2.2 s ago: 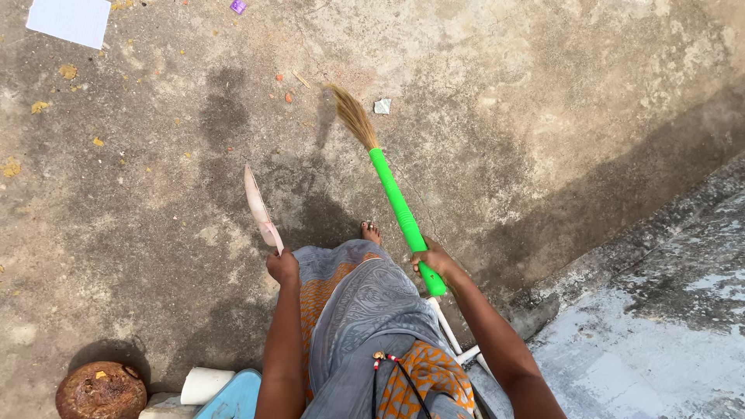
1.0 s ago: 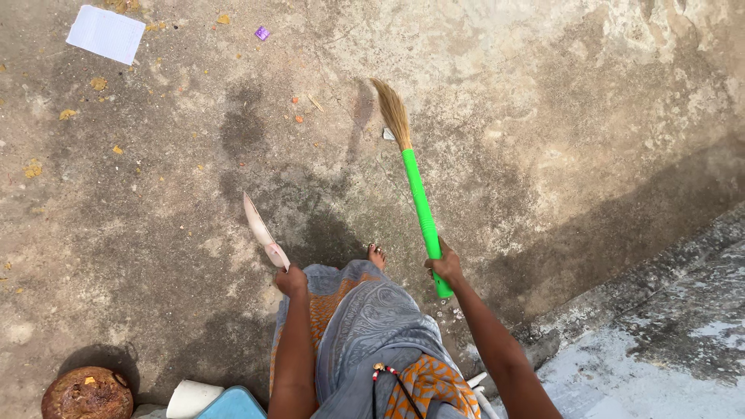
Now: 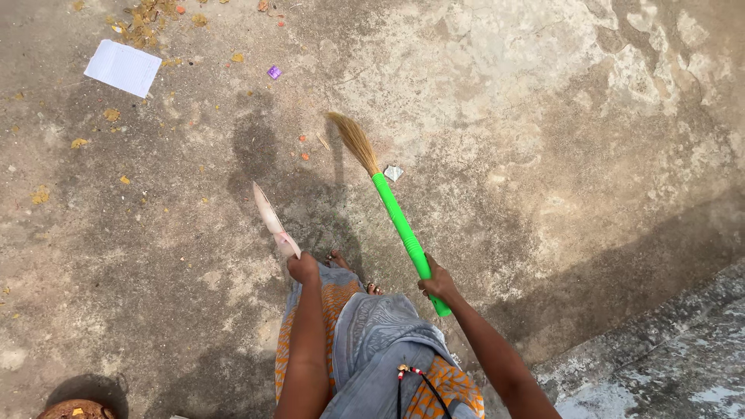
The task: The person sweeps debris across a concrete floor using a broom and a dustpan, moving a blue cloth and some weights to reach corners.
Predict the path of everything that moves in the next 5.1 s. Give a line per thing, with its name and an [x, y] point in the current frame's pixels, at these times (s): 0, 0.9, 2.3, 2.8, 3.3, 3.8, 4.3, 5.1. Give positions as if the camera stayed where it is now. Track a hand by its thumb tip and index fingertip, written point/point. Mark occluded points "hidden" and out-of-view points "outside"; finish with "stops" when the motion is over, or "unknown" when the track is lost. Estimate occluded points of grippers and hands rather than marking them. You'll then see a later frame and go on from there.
grass broom with green handle: [392, 209] [325, 227] [289, 259] [415, 235] [296, 264] [386, 218] [331, 253] [413, 199]
pale pink dustpan: [272, 220] [282, 236] [226, 340] [236, 297] [216, 328] [217, 300] [207, 312] [230, 258]
crumpled silver wrapper: [393, 173] [240, 187] [134, 207] stops
left hand: [302, 246]/[299, 250] [317, 256]/[322, 259] [266, 346]/[266, 350] [271, 317]/[267, 318] [256, 339]/[256, 344] [256, 319]/[253, 324] [249, 335]/[245, 336] [268, 290]/[263, 294]
right hand: [421, 285]/[428, 252] [381, 264]/[370, 252] [348, 302]/[339, 280] [402, 266]/[403, 265] [325, 298]/[323, 293] [400, 286]/[406, 255] [343, 298]/[342, 284] [404, 253]/[409, 237]

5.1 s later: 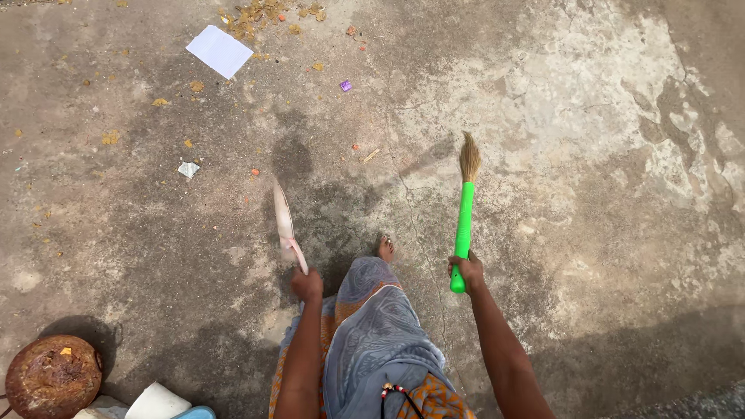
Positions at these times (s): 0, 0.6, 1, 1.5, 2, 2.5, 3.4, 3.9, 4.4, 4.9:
grass broom with green handle: [466, 212] [349, 222] [363, 212] [464, 228] [326, 216] [456, 184] [369, 153] [412, 184] [373, 146] [371, 123]
pale pink dustpan: [285, 223] [243, 271] [261, 241] [286, 230] [267, 244] [300, 212] [280, 183] [296, 146] [252, 149] [263, 148]
small wooden stick: [370, 155] [348, 152] [283, 164] [221, 176] stops
left hand: [311, 263]/[303, 267] [280, 290]/[276, 297] [289, 275]/[284, 279] [305, 268]/[299, 269] [294, 279]/[287, 283] [320, 248]/[314, 250] [306, 205]/[302, 213] [306, 184]/[301, 187] [273, 182]/[271, 188] [286, 181]/[281, 187]
right hand: [447, 260]/[453, 247] [363, 272]/[362, 259] [390, 270]/[393, 256] [444, 249]/[444, 250] [361, 265]/[355, 249] [443, 225]/[448, 217] [395, 205]/[395, 187] [391, 183]/[394, 184] [358, 196]/[360, 191] [373, 163]/[374, 161]

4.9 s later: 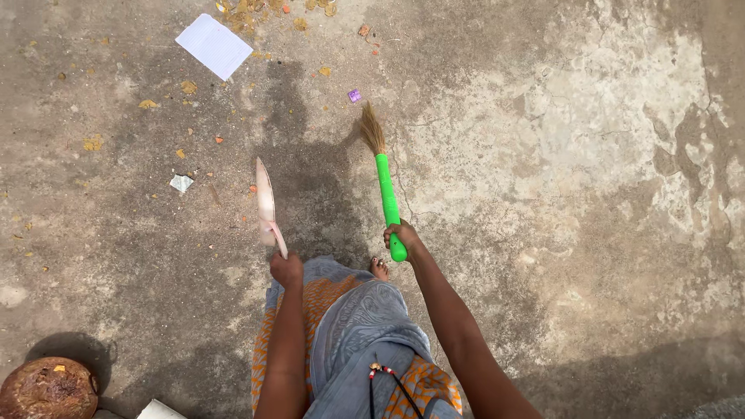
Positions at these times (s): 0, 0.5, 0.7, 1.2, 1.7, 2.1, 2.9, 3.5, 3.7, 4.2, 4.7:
grass broom with green handle: [385, 183] [408, 209] [411, 190] [499, 196] [373, 192] [435, 205] [357, 206] [284, 238] [317, 228] [365, 231] [303, 202]
pale pink dustpan: [267, 206] [304, 211] [299, 223] [306, 216] [294, 230] [287, 219] [223, 223] [204, 240] [205, 240] [214, 221] [185, 235]
left hand: [291, 245]/[285, 249] [329, 248]/[322, 253] [330, 253]/[323, 260] [334, 250]/[327, 253] [322, 258]/[316, 266] [308, 255]/[304, 261] [248, 258]/[244, 260] [234, 275]/[231, 276] [236, 270]/[235, 274] [243, 257]/[238, 259] [217, 267]/[214, 269]
right hand: [384, 228]/[386, 224] [388, 236]/[390, 238] [412, 228]/[412, 226] [481, 209]/[484, 212] [412, 240]/[407, 211] [420, 248]/[423, 239] [349, 266]/[353, 249] [290, 282]/[294, 278] [343, 288]/[344, 269] [338, 254]/[341, 258] [330, 264]/[336, 242]

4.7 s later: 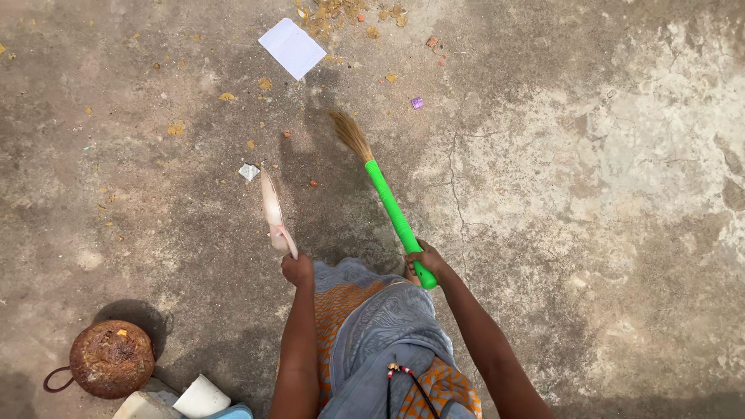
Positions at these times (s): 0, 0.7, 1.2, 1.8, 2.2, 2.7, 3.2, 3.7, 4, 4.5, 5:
grass broom with green handle: [384, 196] [426, 214] [418, 193] [504, 181] [400, 151] [542, 126] [415, 137] [470, 113] [545, 120] [407, 136] [537, 116]
pale pink dustpan: [275, 214] [296, 200] [294, 194] [348, 146] [360, 144] [365, 96] [349, 119] [355, 120] [359, 117] [350, 123] [396, 112]
left hand: [299, 248]/[294, 250] [316, 240]/[308, 243] [313, 232]/[308, 235] [364, 184]/[356, 187] [380, 177]/[373, 181] [382, 133]/[374, 139] [372, 150]/[365, 157] [374, 151]/[367, 155] [379, 150]/[373, 155] [373, 157]/[364, 163] [412, 146]/[404, 150]
right hand: [405, 258]/[409, 238] [404, 245]/[406, 247] [424, 253]/[423, 249] [481, 200]/[486, 204] [430, 192]/[431, 194] [514, 163]/[521, 161] [432, 183]/[426, 171] [484, 171]/[482, 153] [518, 148]/[522, 149] [443, 180]/[432, 165] [528, 170]/[531, 156]

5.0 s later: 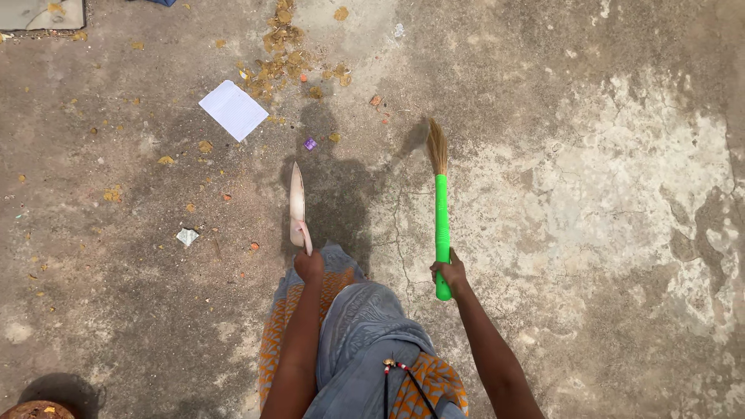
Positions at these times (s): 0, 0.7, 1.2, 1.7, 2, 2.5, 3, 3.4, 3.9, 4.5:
grass broom with green handle: [441, 209] [341, 204] [446, 167] [387, 172] [353, 174] [401, 169] [403, 159] [396, 140] [441, 173] [385, 154]
pale pink dustpan: [298, 209] [291, 177] [314, 139] [290, 137] [295, 136] [305, 126] [288, 134] [301, 128] [285, 129] [302, 127]
left hand: [314, 244]/[309, 246] [308, 208]/[306, 214] [324, 172]/[317, 177] [307, 172]/[302, 176] [310, 171]/[306, 175] [318, 165]/[311, 169] [305, 167]/[299, 173] [314, 165]/[311, 171] [306, 165]/[300, 173] [313, 162]/[308, 167]
right hand: [432, 267]/[438, 248] [379, 254]/[374, 228] [432, 225]/[456, 209] [390, 220]/[391, 205] [387, 227]/[380, 204] [392, 181]/[394, 183] [383, 187]/[385, 188] [398, 196]/[403, 181] [423, 209]/[434, 204] [406, 223]/[413, 196]

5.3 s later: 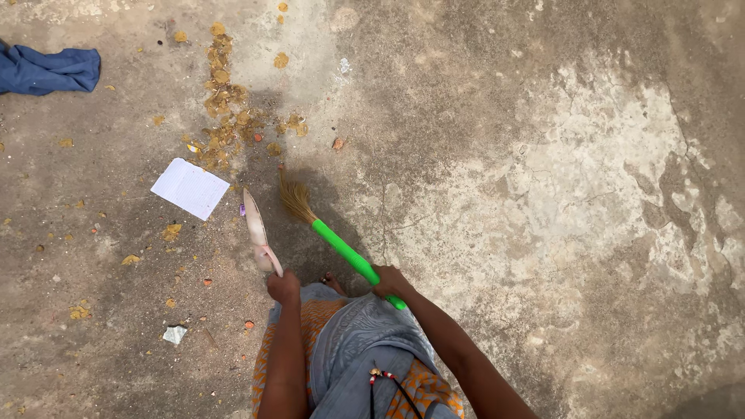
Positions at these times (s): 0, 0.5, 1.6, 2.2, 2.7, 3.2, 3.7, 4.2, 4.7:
grass broom with green handle: [338, 242] [407, 224] [378, 144] [452, 138] [337, 197] [375, 164] [390, 178] [342, 188] [444, 161]
pale pink dustpan: [257, 232] [283, 213] [287, 190] [286, 174] [264, 206] [259, 191] [263, 186] [256, 186] [257, 181]
left hand: [287, 264]/[282, 267] [304, 250]/[300, 254] [321, 217]/[325, 224] [314, 204]/[312, 210] [294, 226]/[293, 234] [291, 219]/[286, 227] [290, 217]/[286, 221] stops
right hand: [375, 291]/[370, 274] [385, 250]/[385, 252] [371, 167]/[373, 169] [442, 179]/[449, 172] [384, 244]/[370, 217] [413, 233]/[416, 208] [399, 228]/[402, 210] [397, 237]/[387, 212] [429, 194]/[433, 196]

